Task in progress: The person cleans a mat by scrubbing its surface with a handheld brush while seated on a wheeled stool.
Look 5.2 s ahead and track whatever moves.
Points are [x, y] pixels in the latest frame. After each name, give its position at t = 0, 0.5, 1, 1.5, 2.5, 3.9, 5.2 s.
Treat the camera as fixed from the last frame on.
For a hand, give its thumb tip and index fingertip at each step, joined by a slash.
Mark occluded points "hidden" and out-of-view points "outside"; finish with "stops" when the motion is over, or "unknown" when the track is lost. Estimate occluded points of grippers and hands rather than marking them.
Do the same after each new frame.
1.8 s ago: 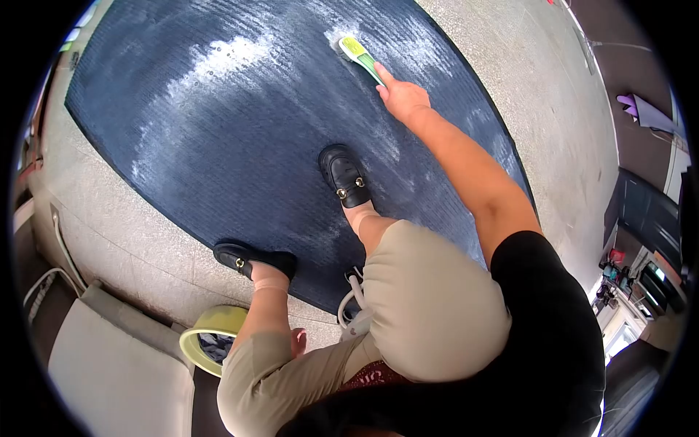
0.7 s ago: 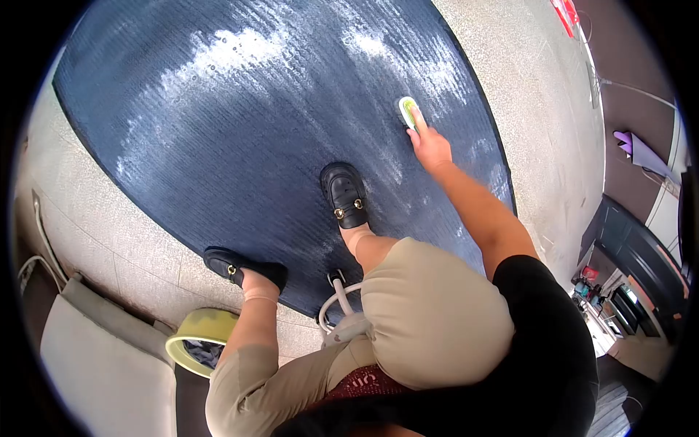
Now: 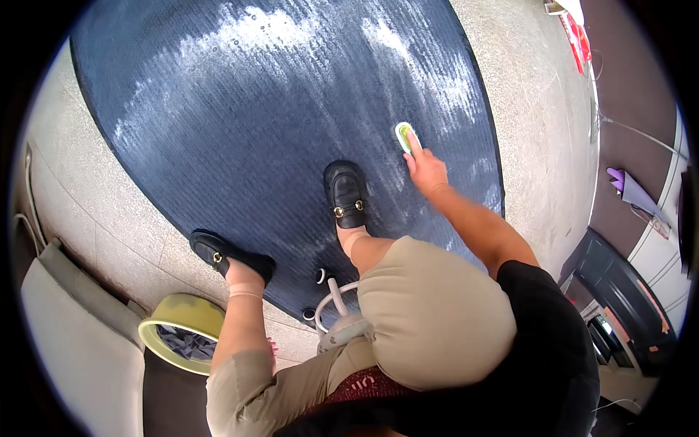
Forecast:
green and white scrub brush: [407, 140] [406, 184] [394, 180] [352, 133] [356, 92] [318, 43] [269, 77]
left hand: [229, 256]/[247, 247] [204, 244]/[234, 232] unknown
right hand: [403, 148]/[405, 123] [406, 194]/[405, 170] [395, 191]/[390, 167] [357, 150]/[347, 123] [349, 96]/[348, 67] [327, 65]/[326, 38] [281, 97]/[272, 69]

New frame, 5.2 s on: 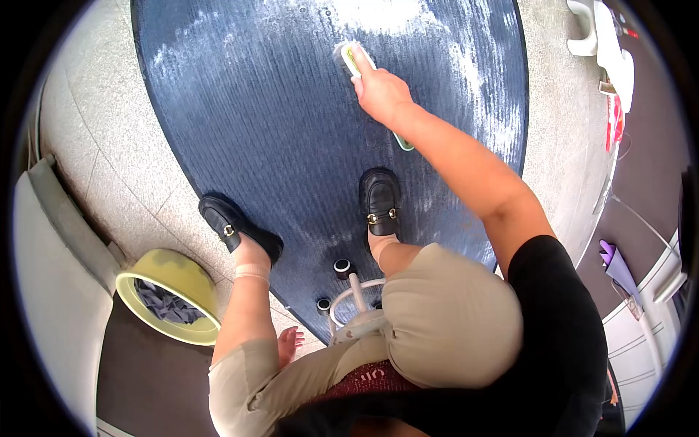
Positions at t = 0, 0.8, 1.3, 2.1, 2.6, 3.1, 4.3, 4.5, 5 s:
green and white scrub brush: [354, 62] [364, 99] [392, 102] [458, 198] [474, 235] [483, 117] [461, 85] [456, 92] [466, 111]
right hand: [358, 87]/[358, 56] [365, 112]/[361, 79] [392, 115]/[391, 83] [454, 212]/[471, 186] [466, 246]/[481, 230] [476, 138]/[487, 117] [459, 100]/[463, 73] [456, 108]/[457, 80] [464, 120]/[470, 92]

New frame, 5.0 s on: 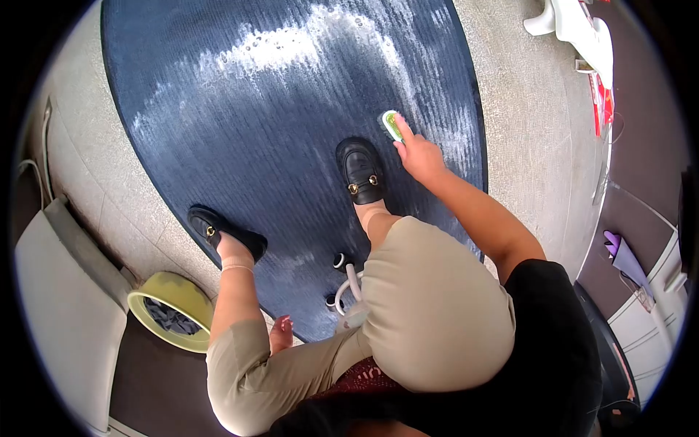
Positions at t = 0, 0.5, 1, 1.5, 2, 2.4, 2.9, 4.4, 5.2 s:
green and white scrub brush: [394, 128] [404, 146] [405, 114] [414, 107] [428, 115] [428, 144] [435, 134] [446, 102] [447, 189]
left hand: [287, 320]/[288, 316] [280, 315]/[281, 310] [281, 312]/[282, 308] [242, 263]/[248, 262] [214, 221]/[230, 217] [216, 216]/[234, 217] [214, 209]/[234, 212] unknown
right hand: [394, 137]/[396, 108] [403, 156]/[409, 125] [405, 126]/[411, 97] [413, 123]/[423, 96] [429, 135]/[440, 113] [427, 160]/[434, 134] [434, 148]/[442, 121] [440, 122]/[453, 99] [444, 202]/[449, 178]

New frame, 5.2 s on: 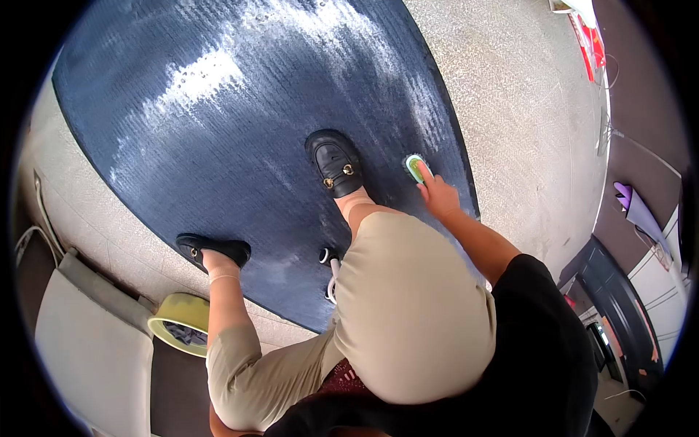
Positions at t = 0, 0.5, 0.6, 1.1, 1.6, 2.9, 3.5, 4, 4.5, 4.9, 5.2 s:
green and white scrub brush: [416, 169] [430, 160] [439, 169] [431, 142] [399, 101] [441, 132] [456, 134] [413, 29] [431, 85] outside [407, 74]
right hand: [416, 183]/[416, 157] [427, 172]/[433, 147] [436, 176]/[442, 151] [430, 153]/[436, 126] [399, 116]/[405, 89] [439, 142]/[446, 118] [452, 148]/[464, 127] [414, 44]/[420, 21] [429, 93]/[435, 67] [379, 10]/outside [408, 86]/[409, 57]

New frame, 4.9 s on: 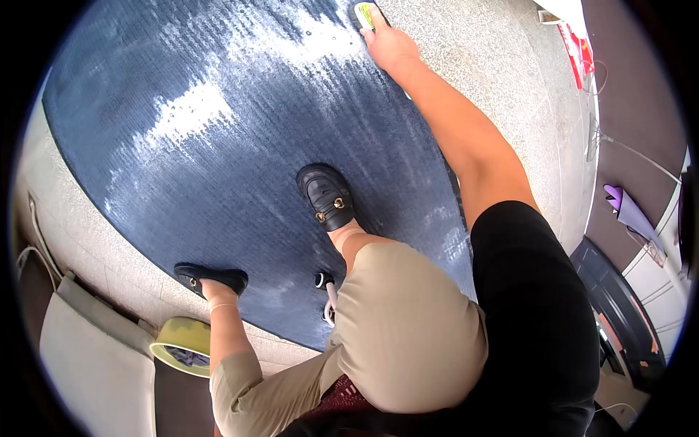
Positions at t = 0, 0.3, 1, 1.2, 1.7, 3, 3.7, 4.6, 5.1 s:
green and white scrub brush: [366, 20] [396, 104] [366, 75] [336, 27] [327, 38] [294, 61] [294, 100] [259, 82] [263, 43]
right hand: [367, 39]/[374, 14] [397, 116]/[398, 87] [369, 91]/[370, 62] [339, 45]/[347, 19] [333, 60]/[338, 31] [299, 79]/[303, 46] [300, 115]/[295, 81] [258, 91]/[253, 60] [273, 60]/[275, 31]

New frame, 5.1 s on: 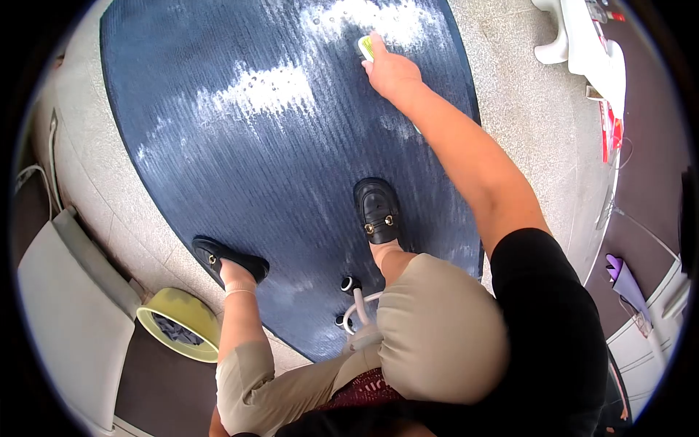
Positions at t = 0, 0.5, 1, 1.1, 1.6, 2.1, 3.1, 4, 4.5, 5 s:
green and white scrub brush: [367, 51] [381, 32] [403, 24] [413, 50] [424, 40] [436, 25] [459, 60] [373, 44] [323, 51] [306, 58]
right hand: [373, 71]/[380, 45] [384, 53]/[396, 28] [402, 41]/[418, 20] [411, 61]/[426, 38] [420, 49]/[437, 31] [433, 32]/[449, 22] [454, 66]/[468, 46] [366, 56]/[385, 30] [324, 69]/[332, 36] [310, 77]/[317, 42]

